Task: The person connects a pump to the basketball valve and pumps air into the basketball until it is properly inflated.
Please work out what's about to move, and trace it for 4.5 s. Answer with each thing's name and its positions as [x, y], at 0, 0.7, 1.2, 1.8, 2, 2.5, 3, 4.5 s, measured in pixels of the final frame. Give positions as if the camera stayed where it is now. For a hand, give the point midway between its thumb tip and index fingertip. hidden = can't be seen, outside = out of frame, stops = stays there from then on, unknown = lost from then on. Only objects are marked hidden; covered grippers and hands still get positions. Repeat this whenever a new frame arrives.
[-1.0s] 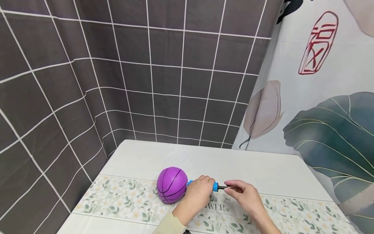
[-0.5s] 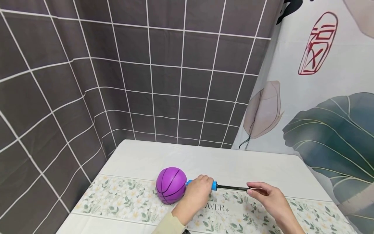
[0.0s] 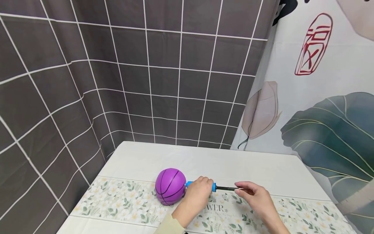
right hand: [238, 188] [232, 188] [249, 188] [226, 187] [222, 187] [238, 189] [245, 189] [245, 188]

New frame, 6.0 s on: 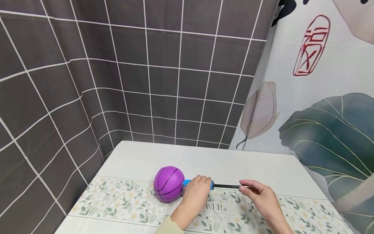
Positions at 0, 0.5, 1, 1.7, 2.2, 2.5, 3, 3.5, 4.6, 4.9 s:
right hand: [242, 186] [222, 187] [245, 187] [225, 187] [236, 187] [247, 187] [235, 187] [224, 188] [229, 186] [222, 188]

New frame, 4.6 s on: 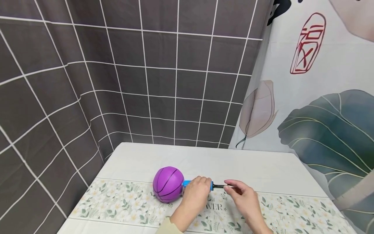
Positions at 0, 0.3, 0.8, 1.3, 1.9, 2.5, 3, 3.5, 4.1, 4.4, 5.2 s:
right hand: [228, 185] [222, 187] [245, 188] [233, 188] [236, 188] [241, 187] [222, 188] [246, 187] [226, 186] [225, 188] [245, 186]

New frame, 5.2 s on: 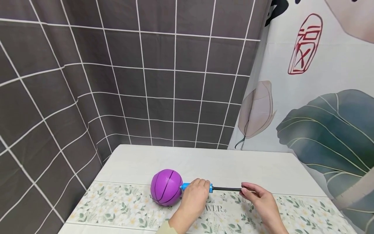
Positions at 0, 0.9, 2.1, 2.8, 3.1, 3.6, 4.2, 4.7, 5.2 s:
right hand: [245, 187] [240, 188] [225, 189] [246, 187] [236, 187] [223, 189] [244, 187] [224, 190] [232, 188]

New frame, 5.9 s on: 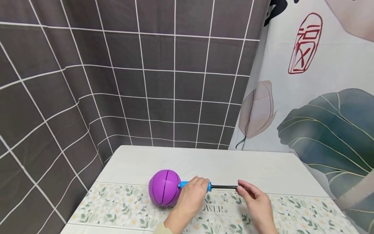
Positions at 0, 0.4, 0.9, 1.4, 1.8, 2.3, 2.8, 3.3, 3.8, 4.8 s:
blue hand pump: [196, 186] [198, 188] [199, 190] [201, 189] [201, 188] [202, 189] [203, 190] [203, 191] [205, 191] [208, 193]
left hand: [206, 186] [210, 188] [211, 190] [186, 180] [180, 179] [181, 176] [182, 177] [183, 180] stops
right hand: [241, 185] [221, 188] [221, 190] [224, 186] [224, 185] [214, 192] [204, 191] [197, 191] [199, 192] [203, 194]

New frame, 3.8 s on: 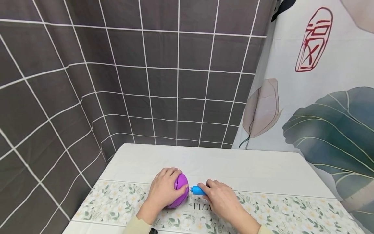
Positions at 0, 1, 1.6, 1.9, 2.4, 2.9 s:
blue hand pump: [208, 191] [212, 193] [229, 190] [233, 189] [239, 192] [238, 197]
right hand: [202, 192] [207, 194] [226, 189] [231, 187] [236, 190] [236, 195]

